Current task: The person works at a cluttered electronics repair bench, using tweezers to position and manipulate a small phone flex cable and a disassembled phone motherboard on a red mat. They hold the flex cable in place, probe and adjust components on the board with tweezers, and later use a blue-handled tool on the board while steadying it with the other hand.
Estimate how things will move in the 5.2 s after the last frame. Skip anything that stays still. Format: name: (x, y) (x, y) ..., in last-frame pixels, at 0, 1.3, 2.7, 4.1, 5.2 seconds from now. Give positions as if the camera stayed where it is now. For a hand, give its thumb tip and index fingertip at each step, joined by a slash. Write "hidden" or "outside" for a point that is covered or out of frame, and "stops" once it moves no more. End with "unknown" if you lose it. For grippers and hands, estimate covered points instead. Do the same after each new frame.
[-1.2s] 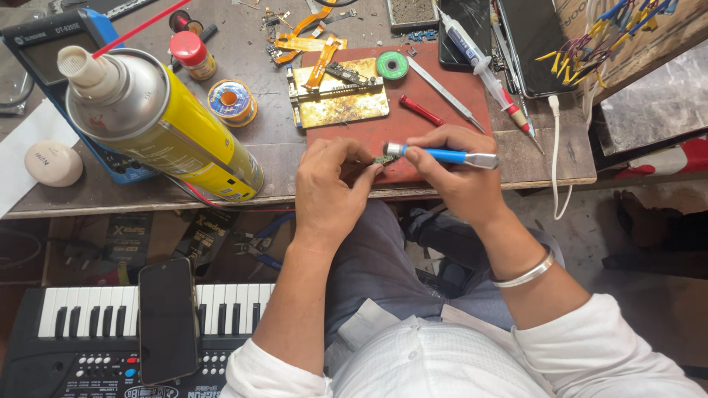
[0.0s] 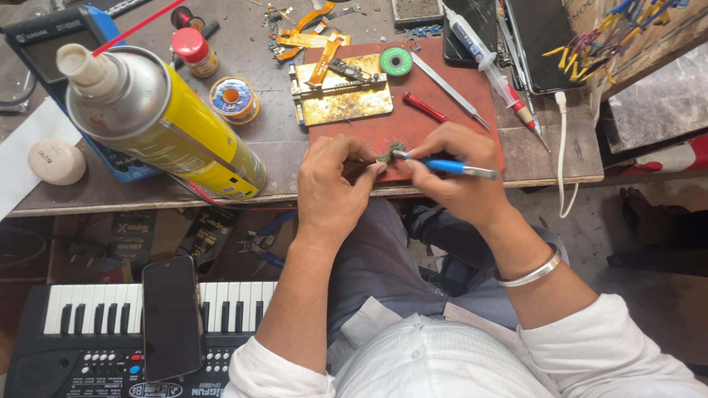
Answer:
blue-handled cleaning brush: (445, 166) (439, 165) (436, 173) (445, 159) (439, 134)
left hand: (380, 165)/(366, 155) (380, 163)/(366, 155) (381, 164)/(365, 155) (382, 165)/(366, 157) (375, 150)/(366, 146)
right hand: (417, 163)/(423, 156) (410, 165)/(418, 158) (405, 164)/(413, 157) (417, 147)/(430, 149) (407, 141)/(414, 123)

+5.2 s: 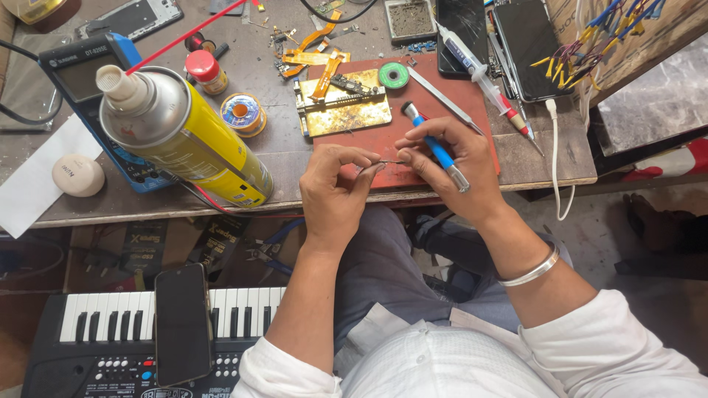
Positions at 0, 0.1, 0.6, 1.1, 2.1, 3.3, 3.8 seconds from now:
blue-handled cleaning brush: (436, 147) (434, 146) (444, 142) (444, 143) (444, 149) (430, 168) (432, 165)
small green circuit board: (387, 163) (380, 160) (396, 142) (397, 139) (389, 159) (376, 165) (377, 164)
left hand: (375, 163)/(366, 160) (375, 161)/(366, 159) (332, 158)/(338, 152) (372, 160)/(364, 134) (388, 171)/(379, 142) (378, 171)/(370, 156) (376, 173)/(370, 158)
right hand: (406, 154)/(411, 137) (404, 157)/(410, 139) (412, 147)/(424, 132) (410, 147)/(423, 133) (414, 154)/(423, 140) (409, 158)/(416, 154) (407, 161)/(416, 159)

